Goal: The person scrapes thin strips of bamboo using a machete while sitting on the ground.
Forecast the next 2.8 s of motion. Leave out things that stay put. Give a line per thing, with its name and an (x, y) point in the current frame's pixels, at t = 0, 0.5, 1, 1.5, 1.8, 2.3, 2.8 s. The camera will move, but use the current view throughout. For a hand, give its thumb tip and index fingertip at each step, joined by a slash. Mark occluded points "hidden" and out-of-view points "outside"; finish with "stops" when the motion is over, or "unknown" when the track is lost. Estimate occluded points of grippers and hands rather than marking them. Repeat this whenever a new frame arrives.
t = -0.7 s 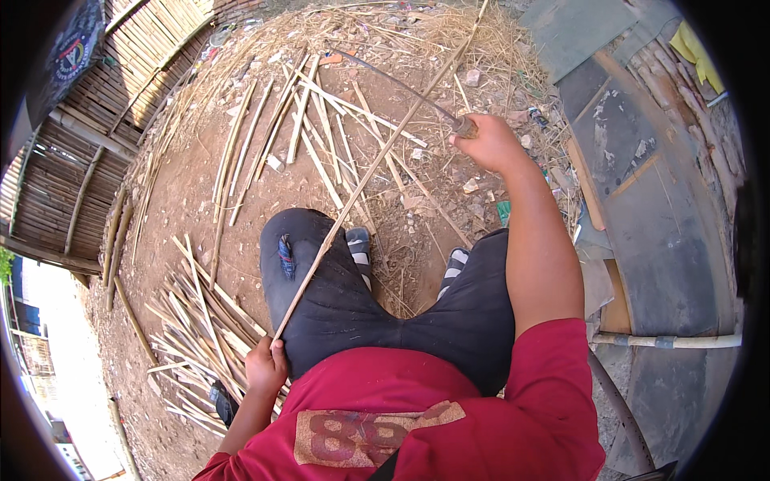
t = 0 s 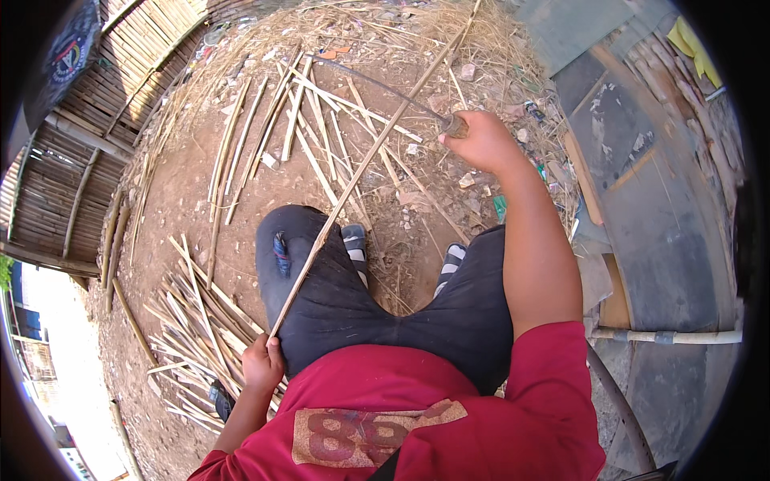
machete: (395, 93) (413, 74) (424, 73) (396, 95) (374, 118) (427, 72) (371, 108)
right hand: (445, 141)/(452, 126) (440, 134)/(447, 121) (447, 133)/(457, 118) (434, 143)/(435, 123) (433, 160)/(430, 142) (453, 144)/(455, 130) (448, 140)/(443, 116)

